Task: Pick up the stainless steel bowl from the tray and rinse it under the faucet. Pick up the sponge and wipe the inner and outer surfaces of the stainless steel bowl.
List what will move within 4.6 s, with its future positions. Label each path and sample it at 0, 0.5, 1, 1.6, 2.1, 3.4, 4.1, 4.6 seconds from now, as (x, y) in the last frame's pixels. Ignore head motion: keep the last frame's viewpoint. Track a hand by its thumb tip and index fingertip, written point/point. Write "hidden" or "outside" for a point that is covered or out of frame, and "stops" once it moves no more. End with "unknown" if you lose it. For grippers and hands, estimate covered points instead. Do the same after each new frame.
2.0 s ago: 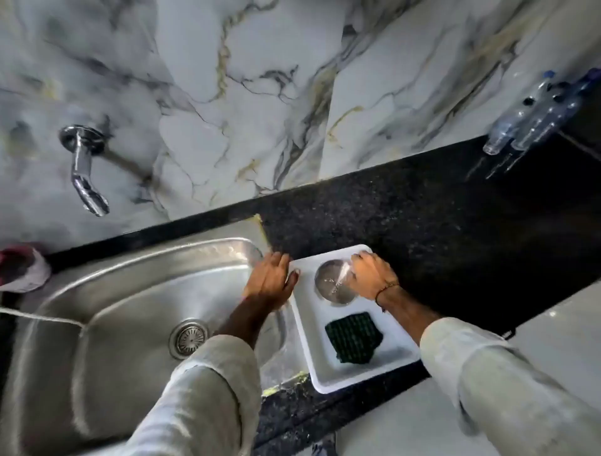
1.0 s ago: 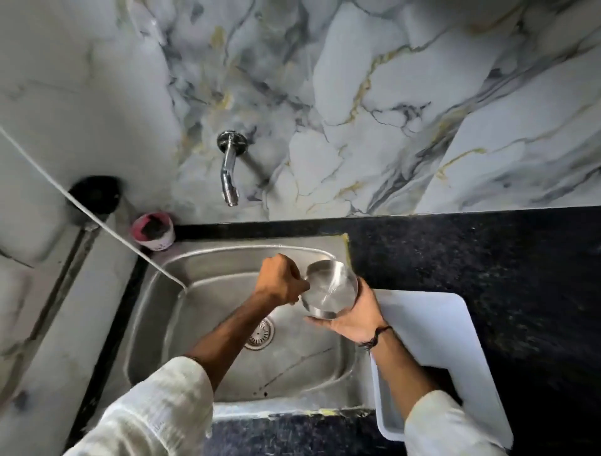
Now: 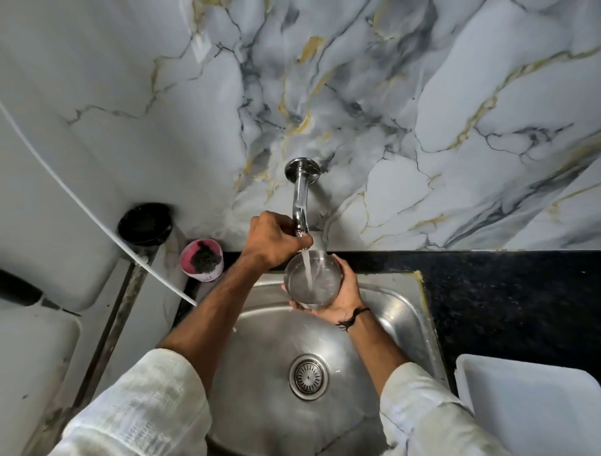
stainless steel bowl: (313, 279) (306, 288) (306, 317) (303, 293) (341, 324) (432, 422) (399, 437) (380, 407)
green checkered sponge: outside outside outside outside outside outside outside (463, 408)
left hand: (307, 240)/(302, 242) (306, 238)/(300, 237) (306, 238)/(302, 237) (310, 236)/(297, 237) (303, 285)/(305, 282) outside/(435, 396) (433, 430)/(409, 411) (362, 370)/(390, 383)
right hand: (324, 254)/(295, 265) (315, 262)/(291, 278) (300, 292)/(295, 315) (307, 261)/(292, 288) (338, 292)/(332, 306) (449, 411)/(440, 384) outside (471, 416)/(456, 395)

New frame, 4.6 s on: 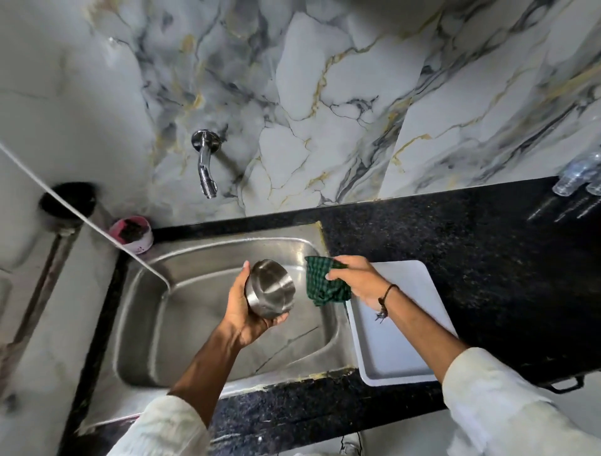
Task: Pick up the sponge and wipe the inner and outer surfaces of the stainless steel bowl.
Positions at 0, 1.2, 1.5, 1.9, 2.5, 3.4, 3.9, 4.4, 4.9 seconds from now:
stainless steel bowl: (270, 288) (247, 277) (238, 277) (235, 276) (232, 280) (240, 266) (236, 265) (250, 252) (264, 265)
green checkered sponge: (327, 280) (243, 271) (236, 276) (237, 281) (240, 287) (262, 246) (251, 243) (271, 265) (272, 284)
left hand: (254, 263)/(280, 276) (227, 251)/(262, 260) (218, 250)/(254, 261) (219, 247)/(253, 259) (212, 252)/(249, 261) (219, 242)/(238, 258) (212, 249)/(250, 261) (220, 235)/(254, 254) (239, 244)/(238, 270)
right hand: (329, 281)/(324, 274) (239, 268)/(247, 264) (234, 269)/(235, 270) (225, 254)/(236, 276) (232, 270)/(252, 280) (267, 242)/(265, 235) (254, 261)/(252, 241) (283, 236)/(263, 244) (300, 233)/(270, 254)

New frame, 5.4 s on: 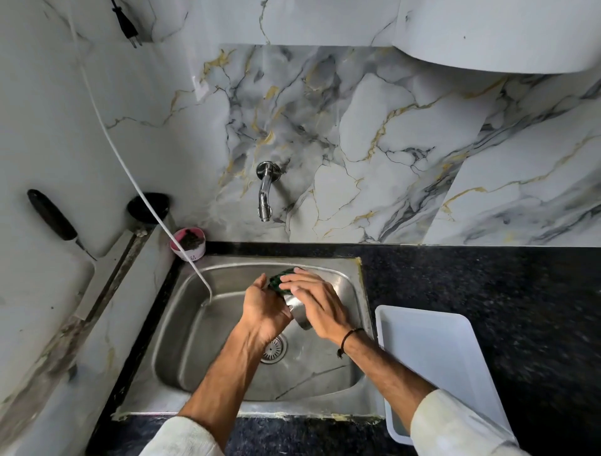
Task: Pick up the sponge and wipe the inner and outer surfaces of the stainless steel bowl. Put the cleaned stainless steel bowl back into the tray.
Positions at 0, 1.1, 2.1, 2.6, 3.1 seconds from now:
stainless steel bowl: (297, 306) (280, 295) (360, 310) (426, 337) (438, 341)
green checkered sponge: (281, 281) (296, 273) (369, 343) (454, 393) (444, 403)
left hand: (268, 277)/(296, 278) (264, 292)/(281, 281) (336, 306)/(335, 326) (408, 328)/(399, 339) (418, 369)/(424, 388)
right hand: (295, 286)/(281, 288) (277, 294)/(284, 267) (379, 306)/(369, 316) (461, 397)/(456, 384) (450, 398)/(459, 400)

